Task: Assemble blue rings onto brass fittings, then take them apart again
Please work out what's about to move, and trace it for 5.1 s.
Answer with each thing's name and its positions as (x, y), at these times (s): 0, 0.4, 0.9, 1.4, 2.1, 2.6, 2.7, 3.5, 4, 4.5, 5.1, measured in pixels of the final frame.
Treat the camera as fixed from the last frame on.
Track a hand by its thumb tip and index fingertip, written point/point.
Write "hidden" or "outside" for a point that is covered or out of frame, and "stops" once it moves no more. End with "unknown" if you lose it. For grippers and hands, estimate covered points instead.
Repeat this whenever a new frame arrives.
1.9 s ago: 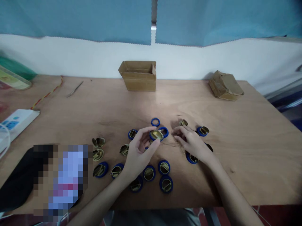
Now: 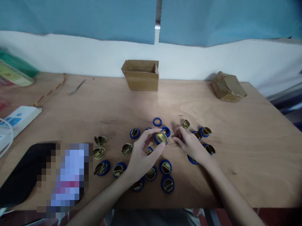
brass fitting with blue ring: (160, 138) (160, 138) (160, 138) (161, 138) (160, 138) (161, 138) (161, 138) (166, 145) (167, 147) stops
thin wire clip: hidden hidden hidden hidden (172, 139) (172, 142) (172, 143) (171, 144) (171, 145) hidden hidden
left hand: (163, 142)/(162, 132) (163, 142)/(161, 132) (163, 143)/(161, 132) (163, 143)/(161, 132) (163, 143)/(162, 132) (165, 144)/(162, 132) (165, 144)/(162, 132) (168, 148)/(169, 139) (166, 148)/(171, 141) (161, 148)/(169, 139) (161, 148)/(169, 141)
right hand: (175, 137)/(175, 136) (174, 137)/(176, 135) (174, 137)/(176, 136) (175, 136)/(177, 136) (174, 136)/(178, 140) (178, 139)/(181, 140) (177, 140)/(179, 140) (173, 140)/(173, 143) (172, 143)/(172, 144) (169, 147)/(171, 149) (168, 148)/(171, 150)

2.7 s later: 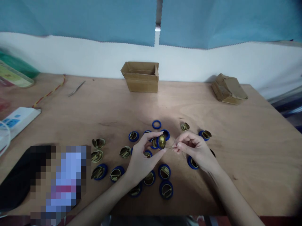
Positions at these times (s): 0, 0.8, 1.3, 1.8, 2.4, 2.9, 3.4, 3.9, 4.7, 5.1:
brass fitting with blue ring: (159, 142) (164, 149) (166, 151) (165, 152) (165, 152) (165, 153) (165, 150) (165, 153) stops
left hand: (164, 148)/(161, 135) (167, 152)/(168, 143) (165, 152)/(170, 145) (160, 152)/(168, 143) (160, 152)/(168, 145) (161, 153)/(169, 147) (163, 154)/(169, 140) (162, 152)/(169, 152) (164, 154)/(168, 155) (163, 155)/(168, 155)
right hand: (176, 144)/(178, 145) (172, 144)/(172, 147) (171, 148)/(171, 148) (167, 152)/(169, 154) (167, 152)/(170, 154) (167, 154)/(167, 154) (167, 155)/(169, 156) (164, 159)/(166, 160) (166, 157)/(166, 163) (166, 156)/(166, 163)

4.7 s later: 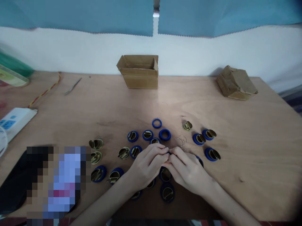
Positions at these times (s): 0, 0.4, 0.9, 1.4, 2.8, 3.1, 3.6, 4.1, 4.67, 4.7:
brass fitting with blue ring: (167, 156) (167, 156) (165, 156) (168, 160) (162, 148) (176, 137) (200, 124) stops
brass fitting: (187, 126) (187, 126) (187, 126) (187, 126) (187, 126) (187, 126) (187, 126) (189, 128) (161, 146) (160, 147)
left hand: (164, 158)/(169, 159) (164, 158)/(169, 159) (162, 158)/(168, 156) (167, 160)/(170, 148) (160, 147)/(168, 136) (159, 147)/(166, 139) (160, 149)/(165, 142) (158, 146)/(163, 142) (158, 147)/(164, 137) (157, 147)/(163, 137)
right hand: (167, 160)/(167, 166) (167, 160)/(167, 166) (163, 163)/(165, 160) (168, 155)/(175, 154) (168, 152)/(166, 153) (183, 138)/(182, 142) (206, 121)/(206, 127) (186, 128)/(186, 121) (156, 151)/(162, 137) (154, 151)/(161, 138)

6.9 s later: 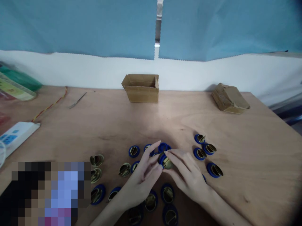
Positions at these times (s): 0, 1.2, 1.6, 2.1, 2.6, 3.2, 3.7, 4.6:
brass fitting: (166, 161) (166, 168) (168, 160) (165, 159) (158, 162) (158, 162) (161, 166) (162, 167)
blue ring: (164, 158) (166, 165) (167, 160) (164, 158) (158, 163) (158, 163) (161, 167) (162, 168)
left hand: (162, 166)/(159, 143) (163, 164)/(170, 159) (165, 165)/(169, 158) (163, 164)/(163, 151) (165, 170)/(160, 147) (166, 168)/(159, 150) (167, 171)/(164, 156) (167, 172)/(165, 157)
right hand: (168, 167)/(165, 154) (173, 163)/(170, 166) (175, 158)/(170, 156) (172, 163)/(166, 155) (173, 168)/(167, 161) (186, 152)/(183, 152) (186, 149)/(184, 155) (182, 149)/(187, 150)

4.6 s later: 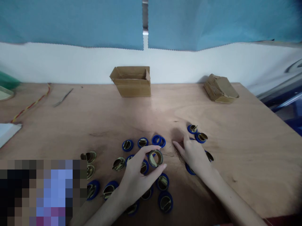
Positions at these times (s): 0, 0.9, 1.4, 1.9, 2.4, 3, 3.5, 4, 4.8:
brass fitting: (155, 158) (156, 157) (156, 159) (156, 161) (156, 160) (156, 163) (157, 166) (155, 165) (156, 157)
blue ring: (155, 159) (155, 158) (155, 160) (157, 161) (156, 160) (158, 161) (159, 165) (157, 166) (160, 155)
thin wire clip: hidden (174, 149) (163, 155) (164, 158) (162, 160) hidden hidden hidden hidden
left hand: (160, 162)/(158, 148) (162, 164)/(155, 146) (162, 166)/(158, 151) (165, 175)/(157, 150) (164, 174)/(157, 155) (154, 158)/(157, 163) (153, 167)/(160, 170) (154, 164)/(161, 164) (155, 154)/(158, 147)
right hand: (176, 141)/(181, 141) (174, 144)/(180, 151) (167, 157)/(168, 160) (165, 166)/(170, 168) (162, 166)/(168, 169) (160, 171)/(158, 172) (169, 175)/(160, 173) (163, 174)/(158, 178) (164, 160)/(165, 163)

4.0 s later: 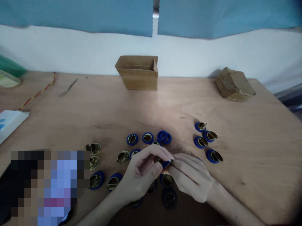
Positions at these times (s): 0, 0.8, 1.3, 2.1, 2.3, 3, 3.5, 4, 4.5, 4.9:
brass fitting: (163, 163) (163, 154) (170, 151) (198, 126) (192, 130) stops
blue ring: (166, 164) (168, 152) (166, 151) (197, 126) (192, 130) (192, 133) stops
blue ring: (162, 136) (162, 136) (162, 136) (162, 136) (162, 136) (162, 136) (163, 135) (170, 134) (161, 156) (160, 151)
brass fitting: (123, 157) (123, 157) (123, 157) (123, 157) (123, 157) (123, 157) (124, 157) (116, 156) (152, 159) (160, 152)
left hand: (162, 162)/(170, 163) (162, 151)/(165, 143) (165, 154)/(165, 147) (157, 147)/(155, 134) (158, 147)/(158, 136) (106, 150)/(106, 139) (122, 160)/(122, 152) (120, 157)/(115, 157) (156, 161)/(157, 151) (157, 159)/(154, 144)
right hand: (172, 173)/(165, 175) (172, 158)/(173, 161) (175, 147)/(172, 146) (202, 123)/(202, 128) (197, 125)/(198, 130) (163, 147)/(159, 137) (170, 143)/(162, 137) (172, 142)/(167, 140) (167, 164)/(161, 160) (164, 160)/(159, 146)

